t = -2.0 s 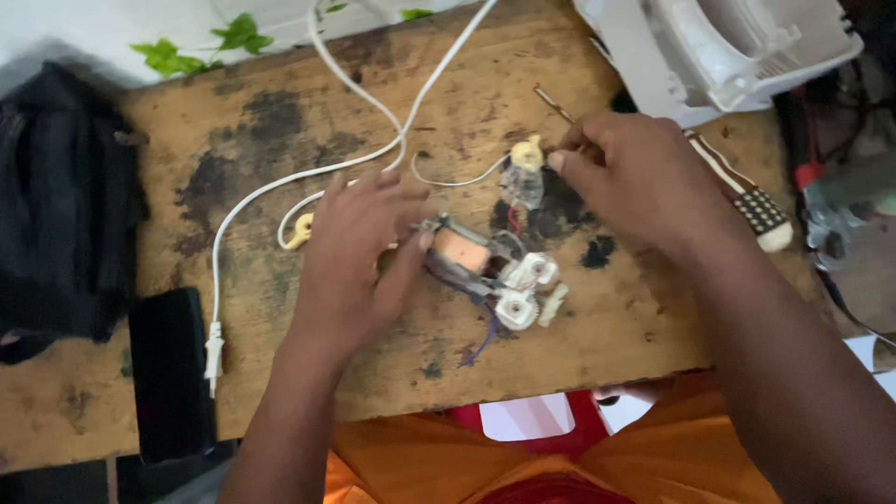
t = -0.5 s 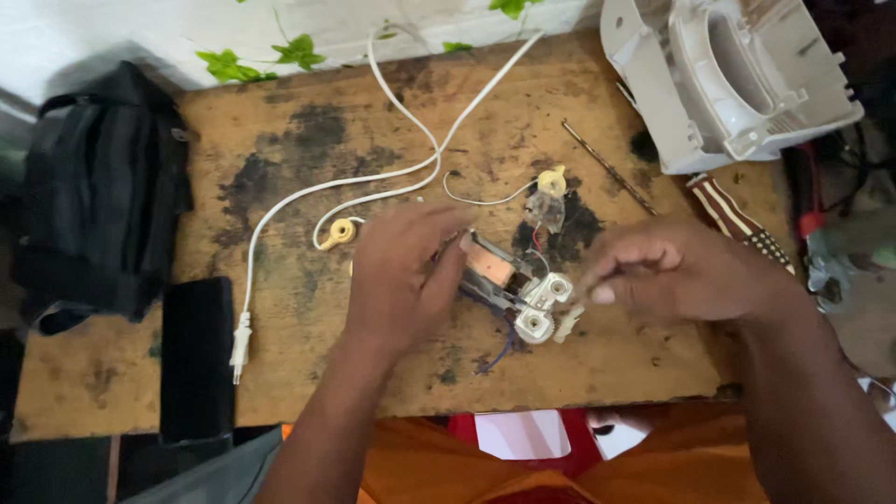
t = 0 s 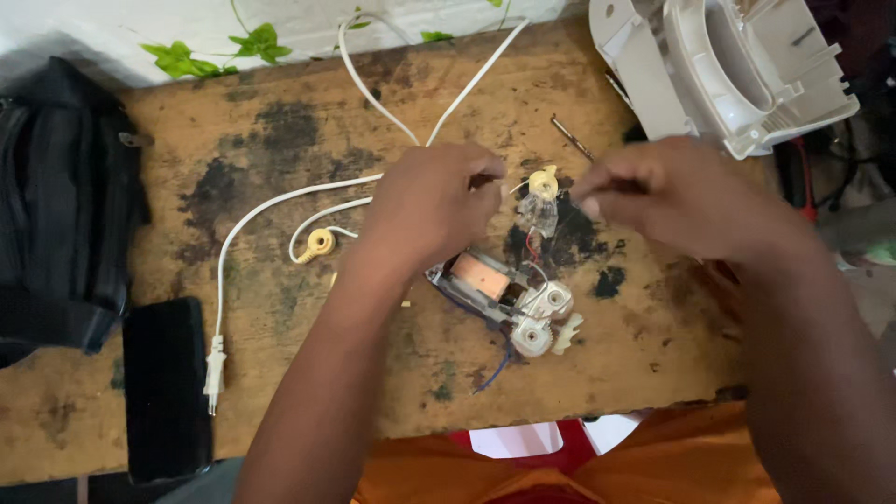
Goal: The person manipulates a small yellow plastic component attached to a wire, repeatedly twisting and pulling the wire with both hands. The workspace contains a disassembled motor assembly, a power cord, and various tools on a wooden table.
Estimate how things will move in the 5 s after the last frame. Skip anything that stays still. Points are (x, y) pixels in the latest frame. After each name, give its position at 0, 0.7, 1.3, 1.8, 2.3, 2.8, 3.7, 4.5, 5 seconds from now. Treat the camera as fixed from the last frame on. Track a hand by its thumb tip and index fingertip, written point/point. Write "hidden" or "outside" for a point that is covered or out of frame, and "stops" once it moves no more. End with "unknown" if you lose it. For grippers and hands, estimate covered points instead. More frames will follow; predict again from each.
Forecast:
clear rotary switch with yellow knob: (540, 199) (532, 213) (538, 173) (543, 159) (515, 154) (509, 135) (499, 127) (471, 124) (465, 131)
left hand: (486, 189)/(479, 208) (525, 229)/(512, 235) (523, 206)/(522, 201) (518, 210)/(533, 175) (515, 174)/(512, 157) (511, 162)/(505, 129) (497, 151)/(494, 124) (479, 143)/(461, 140) (497, 132)/(479, 110)
right hand: (590, 208)/(574, 199) (549, 192)/(530, 181) (555, 178)/(534, 149) (558, 164)/(554, 141) (548, 138)/(524, 130) (530, 191)/(515, 186) (529, 193)/(502, 169) (508, 185)/(505, 184) (516, 186)/(509, 194)

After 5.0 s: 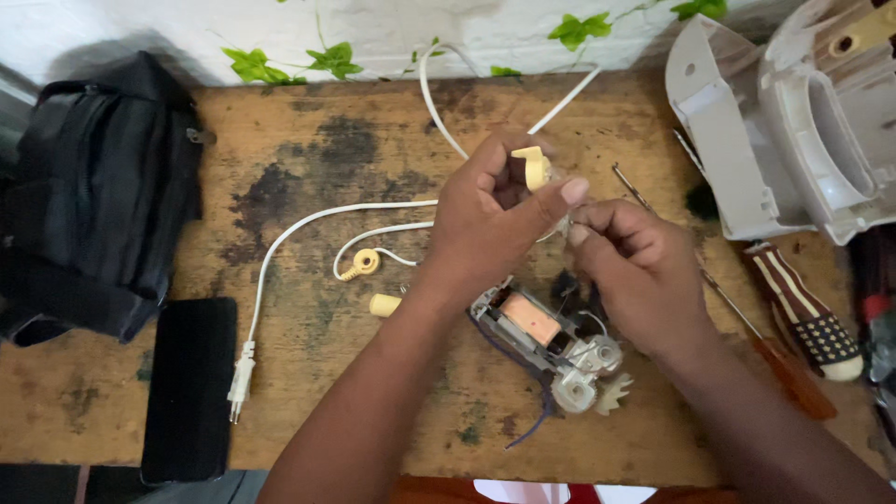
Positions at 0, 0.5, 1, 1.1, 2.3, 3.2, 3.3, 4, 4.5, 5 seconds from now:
left hand: (578, 184)/(558, 159) (576, 181)/(543, 172) (572, 180)/(549, 159) (579, 187)/(553, 160) (571, 174)/(552, 159) (558, 162)/(550, 134) (560, 159)/(555, 171) (559, 165)/(554, 155) (565, 171)/(545, 150) (562, 168)/(547, 147)
right hand: (577, 234)/(569, 242) (583, 236)/(572, 249) (576, 228)/(567, 244) (578, 225)/(565, 239) (578, 232)/(576, 256) (580, 236)/(586, 262) (579, 238)/(580, 257) (586, 238)/(585, 256) stops

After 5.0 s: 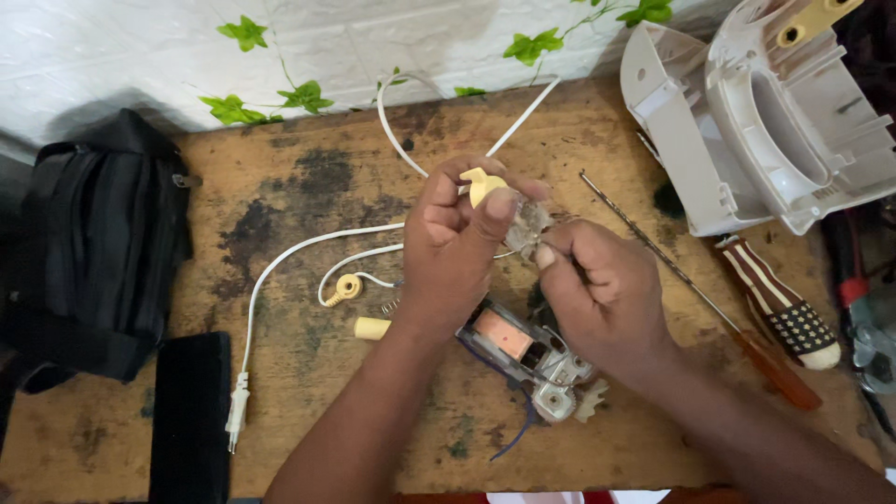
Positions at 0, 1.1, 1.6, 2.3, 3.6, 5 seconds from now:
left hand: (509, 194)/(498, 173) (503, 189)/(504, 176) (505, 190)/(499, 176) (503, 201)/(498, 171) (513, 192)/(490, 195) (512, 195)/(507, 203)
right hand: (548, 249)/(551, 272) (550, 249)/(556, 274) (551, 251)/(556, 274) (536, 254)/(530, 264) (539, 249)/(536, 250) (547, 262)/(525, 278)

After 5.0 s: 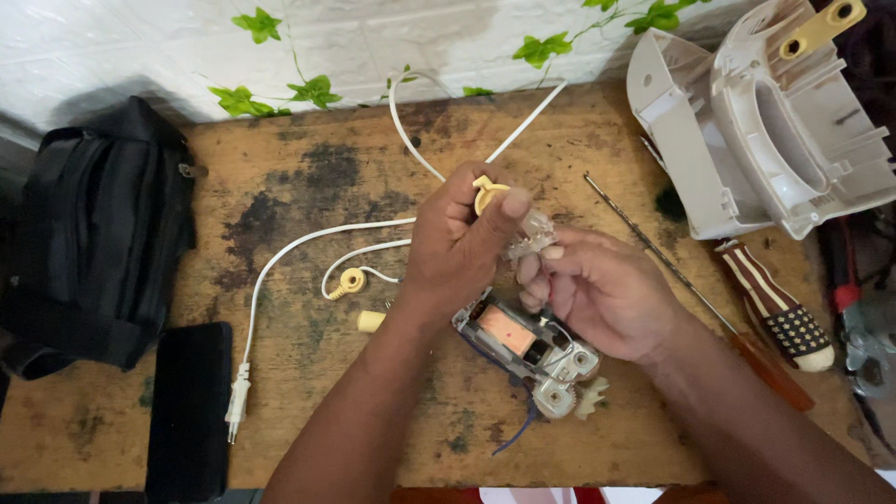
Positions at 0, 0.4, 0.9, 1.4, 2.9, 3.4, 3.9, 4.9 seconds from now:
clear rotary switch with yellow knob: (510, 214) (511, 215) (524, 198) (506, 196) (528, 215) (522, 213) (531, 227) (541, 229)
left hand: (521, 187)/(515, 196) (518, 192)/(518, 205) (537, 206)/(515, 190) (518, 187)/(522, 171) (550, 220)/(542, 196) (542, 215)/(537, 196) (551, 234)/(554, 201) (553, 252)/(563, 202)
right hand: (551, 256)/(529, 271) (553, 257)/(538, 274) (550, 237)/(541, 240) (535, 246)/(531, 253) (560, 261)/(554, 271) (557, 267)/(564, 243) (556, 275)/(572, 265) (563, 264)/(565, 258)

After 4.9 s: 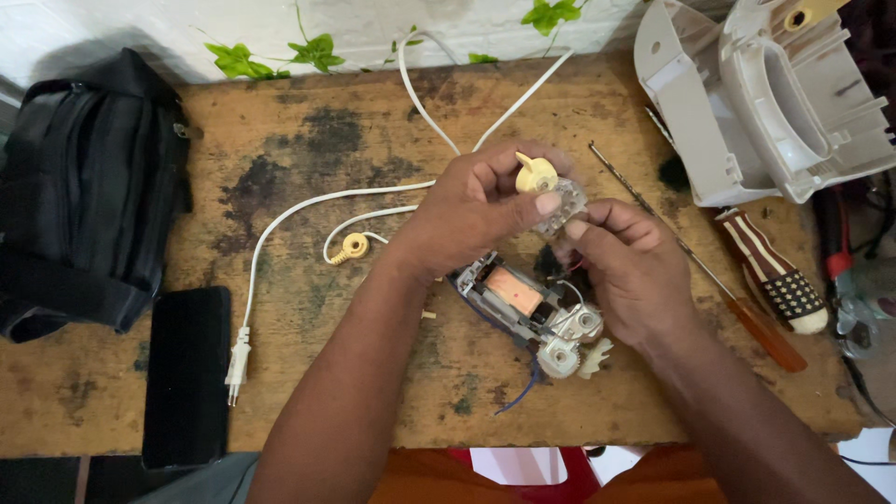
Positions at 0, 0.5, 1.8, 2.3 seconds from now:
left hand: (565, 206)/(574, 158) (571, 218)/(574, 168) (557, 184)/(564, 119) (560, 200)/(579, 135)

